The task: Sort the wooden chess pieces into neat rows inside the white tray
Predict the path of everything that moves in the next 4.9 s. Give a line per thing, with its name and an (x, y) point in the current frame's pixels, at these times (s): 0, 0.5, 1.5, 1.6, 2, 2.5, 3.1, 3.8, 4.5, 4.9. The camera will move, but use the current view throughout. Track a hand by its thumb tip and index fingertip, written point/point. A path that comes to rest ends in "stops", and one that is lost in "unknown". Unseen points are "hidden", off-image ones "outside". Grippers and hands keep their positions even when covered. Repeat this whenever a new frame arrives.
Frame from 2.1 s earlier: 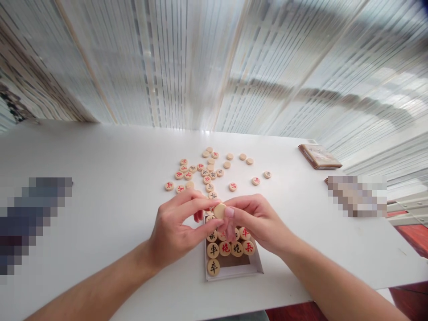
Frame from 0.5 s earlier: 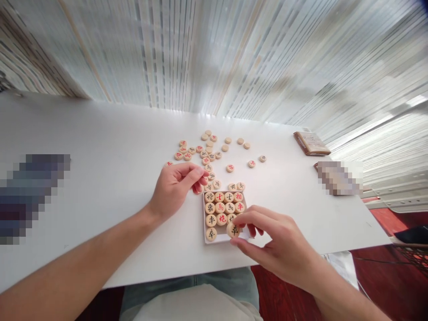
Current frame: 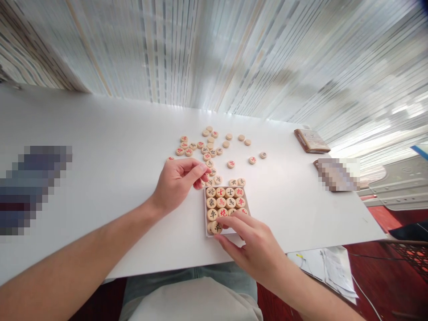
round wooden chess piece with red character: hidden hidden (199, 168) (199, 168) (199, 168) (199, 168) (199, 166) (226, 177) (232, 186) (235, 185)
left hand: (208, 166)/(211, 176) (208, 167)/(211, 176) (199, 162)/(202, 170) (198, 161)/(202, 168) (187, 152)/(189, 153) (196, 169)/(198, 164) (200, 166)/(202, 165) (231, 175)/(223, 173) (236, 195)/(240, 181) (233, 193)/(238, 176)
right hand: (221, 233)/(217, 226) (221, 233)/(215, 229) (246, 158)/(244, 163) (249, 157)/(247, 162) (249, 154)/(247, 160) (245, 158)/(243, 164) (245, 158)/(243, 164) (230, 180)/(228, 180) (232, 187)/(233, 189) (238, 180)/(236, 188)

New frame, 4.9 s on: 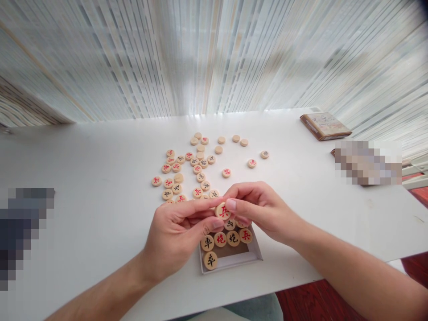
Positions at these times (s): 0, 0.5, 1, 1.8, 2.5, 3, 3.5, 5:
round wooden chess piece with red character: (223, 211) (225, 216) (227, 221) (231, 225) (228, 226) (227, 224) (221, 212) (219, 203)
left hand: (224, 221)/(226, 199) (223, 224)/(227, 205) (229, 230)/(239, 212) (225, 234)/(239, 216) (230, 237)/(237, 218) (227, 233)/(240, 214) (217, 219)/(226, 207) (216, 214)/(215, 204)
right hand: (222, 209)/(224, 215) (221, 246)/(224, 220) (219, 230)/(229, 227) (225, 256)/(231, 228) (223, 242)/(230, 230) (222, 242)/(229, 229) (220, 232)/(218, 221) (218, 231)/(221, 203)

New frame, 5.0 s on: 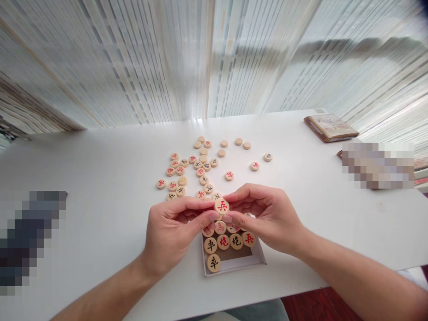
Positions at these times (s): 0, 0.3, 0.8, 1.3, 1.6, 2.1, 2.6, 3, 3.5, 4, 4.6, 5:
round wooden chess piece with red character: (221, 206) (221, 208) (223, 208) (229, 218) (227, 219) (229, 221) (229, 223) (230, 223) (229, 223) (225, 212) (222, 209) (219, 209)
left hand: (219, 216)/(217, 207) (219, 216)/(218, 210) (220, 217)/(221, 205) (230, 228)/(236, 215) (231, 227)/(236, 210) (231, 230)/(236, 211) (232, 230)/(238, 213) (232, 231)/(236, 212) (232, 231)/(238, 213) (219, 219)/(235, 198) (213, 211)/(220, 205) (221, 212)/(221, 200)
right hand: (221, 233)/(223, 206) (220, 231)/(218, 210) (224, 214)/(219, 222) (217, 233)/(232, 235) (221, 226)/(232, 239) (219, 233)/(228, 238) (219, 239)/(228, 238) (222, 239)/(230, 240) (219, 238)/(229, 240) (219, 234)/(230, 234) (222, 223)/(222, 214) (230, 215)/(219, 214)

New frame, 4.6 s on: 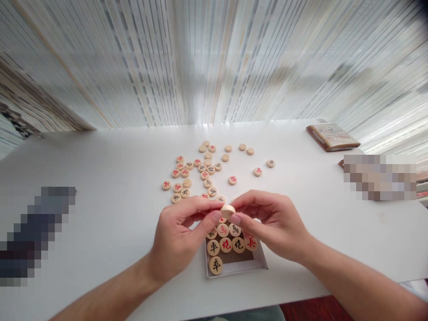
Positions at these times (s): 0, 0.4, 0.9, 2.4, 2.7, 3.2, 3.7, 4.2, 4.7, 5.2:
round wooden chess piece with red character: (227, 211) (225, 211) (228, 217) (230, 261) stops
left hand: (218, 213)/(226, 207) (227, 214)/(226, 202) (228, 215)/(230, 206) (206, 206)/(213, 206) (207, 206)/(214, 206) (207, 206)/(213, 207) (207, 207)/(214, 208) (207, 207)/(214, 208) (207, 208)/(215, 213) (207, 208)/(216, 212)
right hand: (227, 225)/(227, 216) (235, 217)/(225, 216) (229, 223)/(222, 211) (237, 274)/(229, 261) (238, 289)/(228, 269) (232, 295)/(227, 269) (233, 297)/(232, 279) (252, 304)/(239, 281) (251, 302)/(228, 271) (257, 290)/(240, 274)

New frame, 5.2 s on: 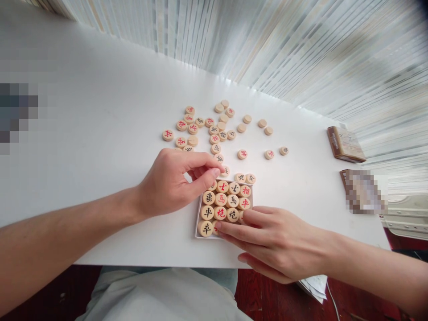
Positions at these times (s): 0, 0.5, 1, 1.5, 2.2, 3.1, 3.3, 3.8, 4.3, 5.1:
round wooden chess piece with red character: hidden hidden hidden hidden (206, 160) (206, 160) (209, 159) (228, 169) (232, 172) (235, 174)
left hand: (215, 170)/(223, 177) (214, 170)/(223, 177) (215, 170)/(223, 176) (215, 170)/(223, 177) (189, 127)/(193, 131) (209, 161)/(210, 159) (211, 160)/(212, 159) (237, 177)/(241, 160) (237, 182)/(241, 163) (238, 181)/(241, 165)
right hand: (239, 256)/(225, 239) (246, 249)/(226, 237) (246, 246)/(223, 235) (257, 250)/(229, 237) (268, 126)/(258, 124) (257, 148)/(249, 147) (258, 149)/(249, 149) (236, 168)/(230, 174) (240, 168)/(235, 180) (245, 184)/(237, 181)

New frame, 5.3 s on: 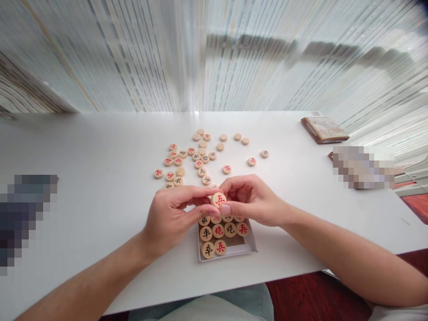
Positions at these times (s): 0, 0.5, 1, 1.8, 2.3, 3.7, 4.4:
round wooden chess piece with red character: (218, 201) (221, 210) (221, 210) (223, 217) (223, 217) (217, 198) (215, 195)
left hand: (224, 209)/(221, 194) (225, 223)/(234, 211) (226, 223)/(227, 204) (229, 227)/(232, 210) (230, 225)/(227, 214) (212, 203)/(221, 194) (219, 207)/(214, 190)
right hand: (218, 219)/(219, 207) (218, 226)/(226, 219) (226, 215)/(222, 215) (224, 219)/(225, 223) (221, 222)/(224, 224) (219, 211)/(213, 201) (217, 207)/(211, 190)

